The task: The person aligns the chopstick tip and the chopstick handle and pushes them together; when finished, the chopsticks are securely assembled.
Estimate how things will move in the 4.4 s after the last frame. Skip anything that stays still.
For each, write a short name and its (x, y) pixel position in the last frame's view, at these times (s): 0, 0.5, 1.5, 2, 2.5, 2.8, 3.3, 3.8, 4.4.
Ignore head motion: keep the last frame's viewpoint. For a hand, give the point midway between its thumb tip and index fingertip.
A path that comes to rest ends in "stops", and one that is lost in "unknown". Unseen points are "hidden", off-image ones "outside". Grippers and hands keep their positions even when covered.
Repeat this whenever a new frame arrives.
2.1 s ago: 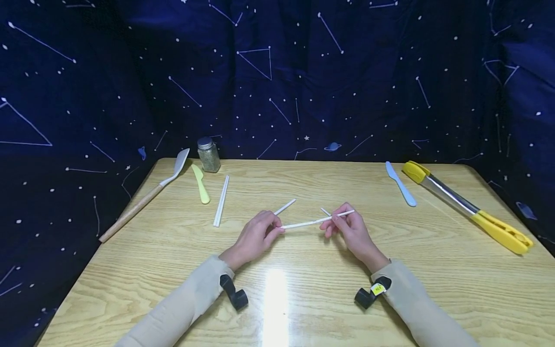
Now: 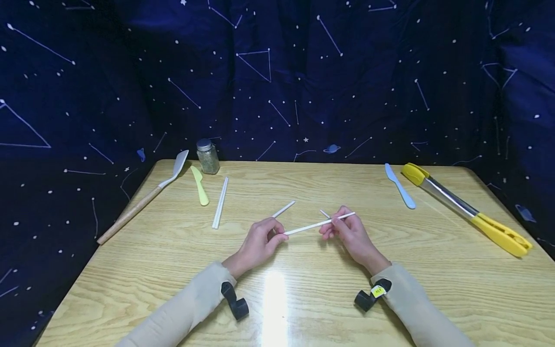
white chopstick handle: (301, 229) (306, 235) (301, 278) (301, 275) (297, 267) (290, 256) (274, 237) (258, 224) (253, 225)
white chopstick tip: (337, 219) (340, 219) (325, 237) (321, 234) (314, 226) (303, 215) (280, 198) (262, 189) (254, 197)
left hand: (292, 236) (298, 243) (317, 261) (316, 262) (311, 255) (302, 244) (283, 226) (267, 214) (261, 215)
right hand: (338, 220) (340, 219) (327, 238) (324, 236) (331, 227) (333, 222) (344, 216) (342, 222) (342, 224)

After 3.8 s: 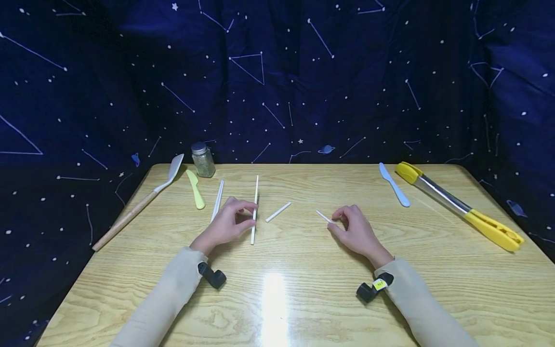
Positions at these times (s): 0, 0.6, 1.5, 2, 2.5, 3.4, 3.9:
white chopstick handle: (254, 226) (249, 227) (238, 222) stops
white chopstick tip: (257, 191) (250, 199) (242, 196) stops
white chopstick tip: (327, 219) (327, 222) (326, 212) (328, 211) (329, 211) (336, 207) (341, 210)
left hand: (263, 215) (257, 216) (247, 211) (244, 209) (249, 206) (275, 220) (279, 218)
right hand: (337, 222) (338, 224) (340, 218) (341, 217) (341, 217) (342, 209) (344, 209)

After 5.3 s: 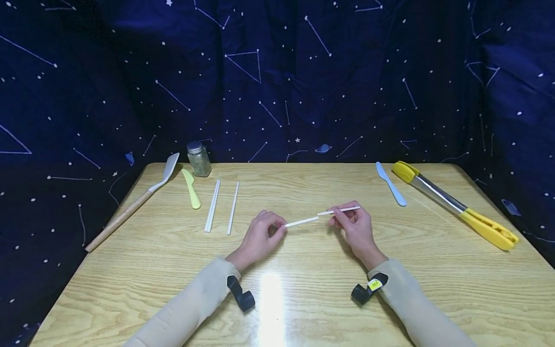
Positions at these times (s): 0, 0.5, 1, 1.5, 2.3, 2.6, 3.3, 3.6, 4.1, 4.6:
white chopstick handle: (301, 222) (300, 220) (299, 221) (300, 221) (300, 222) (300, 224) (311, 241) (313, 251) (307, 261) (306, 261)
white chopstick tip: (340, 210) (340, 211) (339, 213) (339, 214) (338, 215) (337, 215) (334, 211) (328, 214) (319, 220) (315, 219)
left hand: (292, 226) (291, 225) (291, 225) (291, 225) (291, 226) (292, 229) (311, 249) (318, 253) stops
right hand: (341, 210) (341, 211) (341, 213) (340, 213) (338, 215) (337, 215) (335, 211) (329, 214) (320, 219) (317, 220)

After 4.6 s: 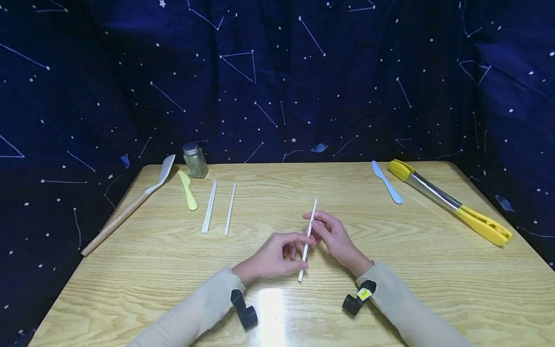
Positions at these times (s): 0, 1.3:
white chopstick handle: (304, 260) (265, 225)
white chopstick tip: (312, 218) (267, 198)
left hand: (316, 254) (274, 220)

